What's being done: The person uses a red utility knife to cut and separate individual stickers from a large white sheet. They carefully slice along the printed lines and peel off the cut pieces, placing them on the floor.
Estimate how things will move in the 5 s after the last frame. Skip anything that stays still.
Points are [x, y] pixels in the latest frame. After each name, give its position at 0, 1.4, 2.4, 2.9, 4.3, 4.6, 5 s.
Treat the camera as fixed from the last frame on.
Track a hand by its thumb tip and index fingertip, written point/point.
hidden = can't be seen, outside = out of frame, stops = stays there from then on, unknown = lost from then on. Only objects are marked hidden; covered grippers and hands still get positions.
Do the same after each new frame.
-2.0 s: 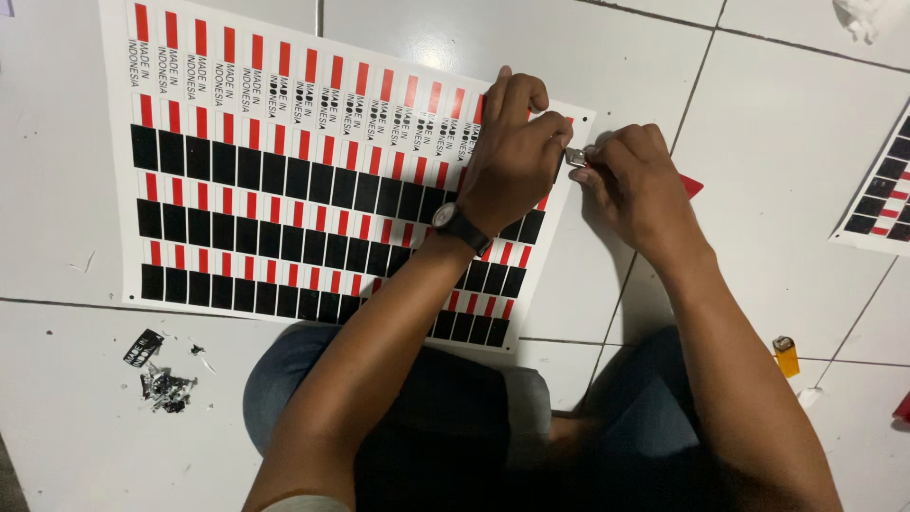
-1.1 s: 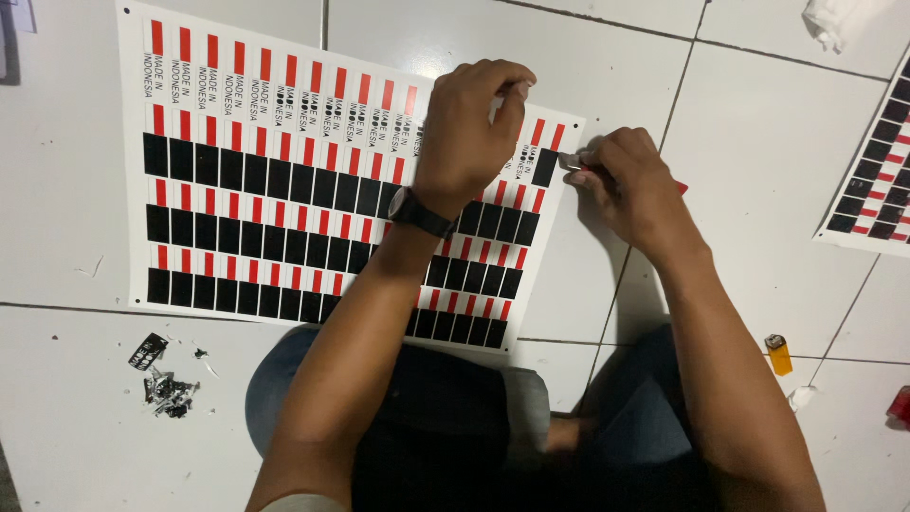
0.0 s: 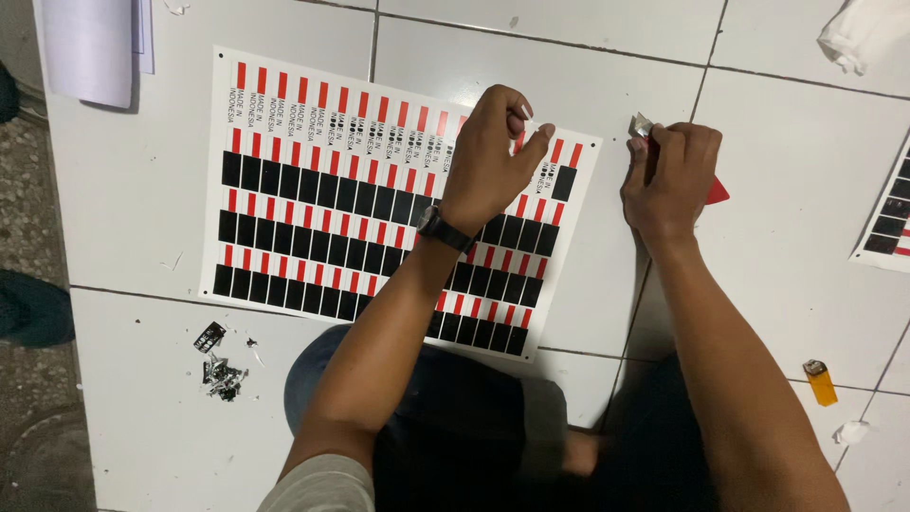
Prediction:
left hand: [545, 129]/[526, 119] [502, 96]/[496, 124] [549, 126]/[526, 159] [535, 167]/[549, 154] [524, 175]/[539, 160] [521, 175]/[535, 164] [521, 172]/[533, 165]
right hand: [645, 138]/[654, 133] [641, 138]/[651, 131] [642, 136]/[652, 131] [569, 207]/[573, 174] [561, 214]/[570, 179] [561, 214]/[570, 184] [562, 216]/[568, 195]

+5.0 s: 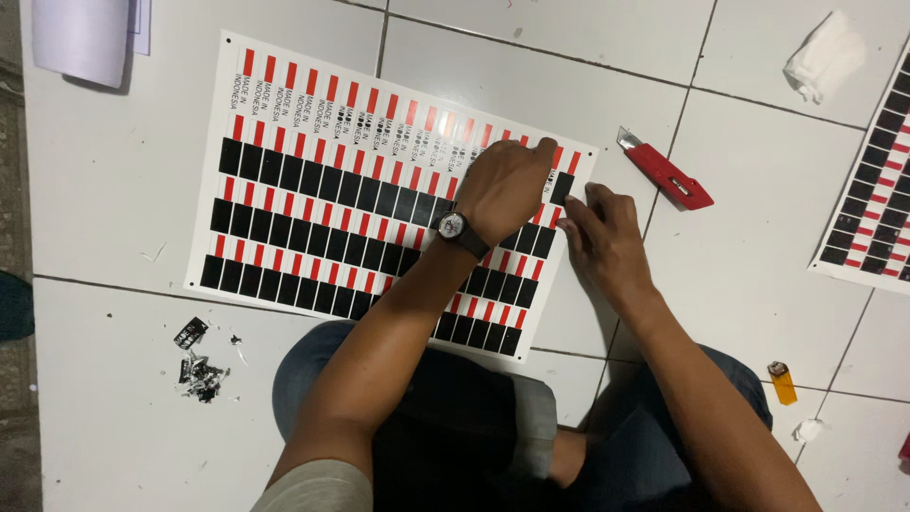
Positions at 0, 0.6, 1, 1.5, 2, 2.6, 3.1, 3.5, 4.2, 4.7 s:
white sheet of red and black stickers: [387, 199] [387, 199] [387, 199] [387, 199] [387, 199] [388, 203] [409, 185] [415, 194] [422, 198] [420, 203]
left hand: [526, 174]/[537, 168] [527, 176]/[536, 167] [527, 179]/[543, 156] [545, 129]/[536, 121] [267, 251]/[255, 257] [163, 362]/[83, 336] [267, 381]/[172, 365] [264, 387]/[167, 368] [261, 412]/[178, 393] [266, 396]/[205, 386]
right hand: [561, 218]/[567, 199] [557, 225]/[558, 199] [561, 215]/[561, 193] [583, 207]/[586, 188] [581, 215]/[591, 199] [476, 337]/[510, 283] [506, 313]/[519, 254] [471, 321]/[513, 260] [498, 312]/[518, 246] [493, 319]/[518, 257]

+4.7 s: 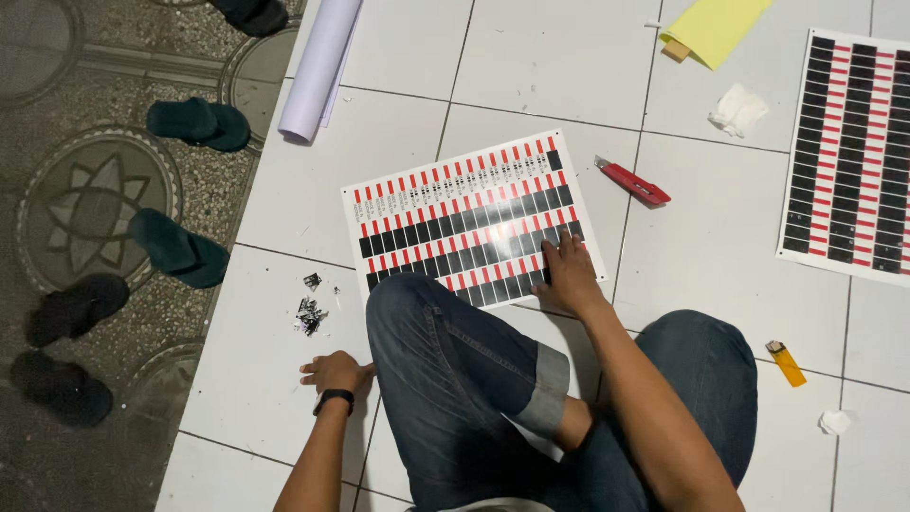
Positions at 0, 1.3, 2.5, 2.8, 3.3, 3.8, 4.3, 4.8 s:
red utility knife: [633, 182] [636, 181] [588, 242] stops
white sheet of red and black stickers: [472, 228] [454, 234] stops
left hand: [381, 369]/[340, 369] [540, 200]/[548, 170] [563, 199]/[569, 177] [562, 197]/[570, 176] [562, 197]/[570, 175] [559, 197]/[572, 175] [554, 204]/[556, 194] [556, 204]/[558, 194]
right hand: [537, 293]/[545, 244] [617, 184]/[621, 166] [579, 216]/[577, 213] stops

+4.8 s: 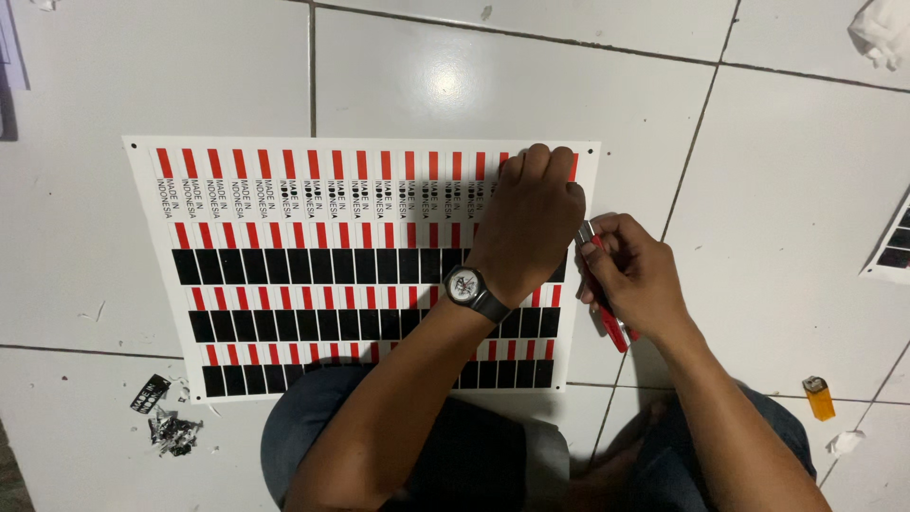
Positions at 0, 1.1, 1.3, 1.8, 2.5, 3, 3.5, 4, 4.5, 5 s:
left hand: [550, 217]/[555, 204] [560, 214]/[558, 209] [557, 212]/[557, 213] [559, 209]/[559, 213] [560, 215]/[560, 219] [566, 213]/[566, 210] [567, 196]/[574, 198] [574, 210]/[567, 215] [565, 208]/[563, 213] [563, 208]/[557, 217]
right hand: [588, 247]/[586, 241] [595, 244]/[590, 236] [595, 246]/[590, 236] [598, 245]/[598, 230] [604, 235]/[603, 219] [601, 231]/[600, 217] [599, 236]/[598, 220] [599, 234]/[599, 219] [596, 232]/[597, 221] [585, 233]/[598, 234]

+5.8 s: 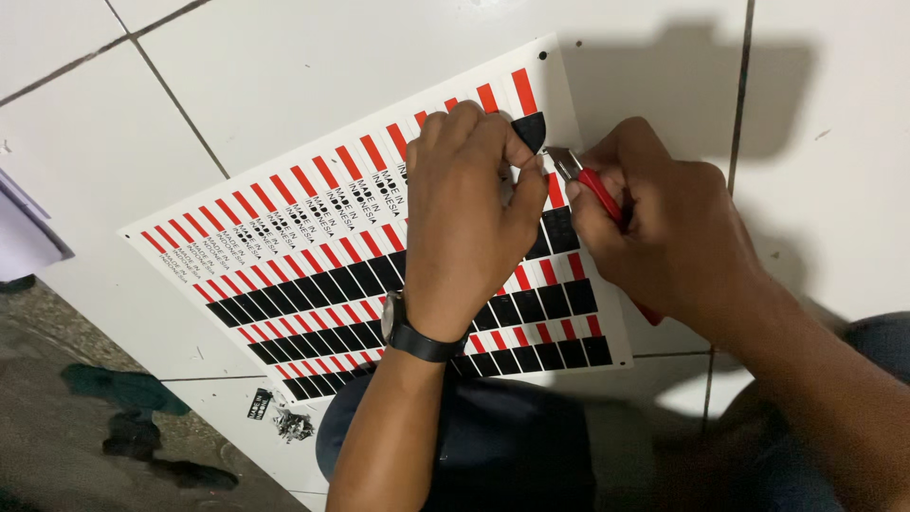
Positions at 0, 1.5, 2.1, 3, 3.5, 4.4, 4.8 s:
red utility knife: [611, 225] [611, 230] [613, 230] [615, 226] [629, 199] [682, 54] [691, 58]
left hand: [532, 164]/[520, 175] [522, 166]/[512, 181] [517, 168]/[508, 183] [526, 166]/[513, 175] [519, 168]/[514, 179] [509, 159]/[509, 174] [526, 158]/[526, 151]
right hand: [588, 199]/[604, 181] [578, 193]/[606, 168] [577, 186]/[604, 175] [585, 194]/[606, 170] [614, 161]/[625, 144] [610, 49]/[612, 68] [555, 138]/[550, 132]

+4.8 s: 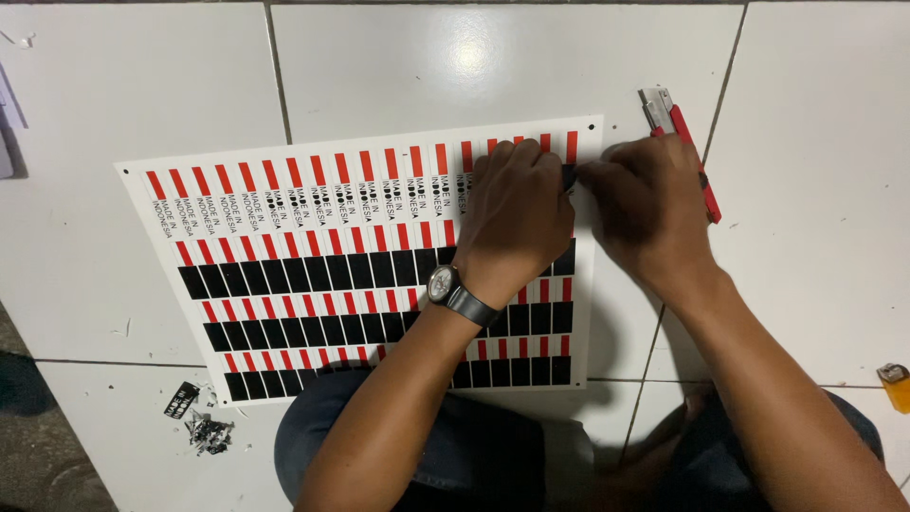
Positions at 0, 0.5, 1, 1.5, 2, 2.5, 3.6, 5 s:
right hand: [585, 183]/[584, 178] [585, 178]/[574, 176] [588, 172]/[579, 173] [605, 200]/[595, 199] [601, 201]/[592, 202] [605, 202]/[586, 194] [616, 195]/[582, 171] [610, 198]/[579, 173]

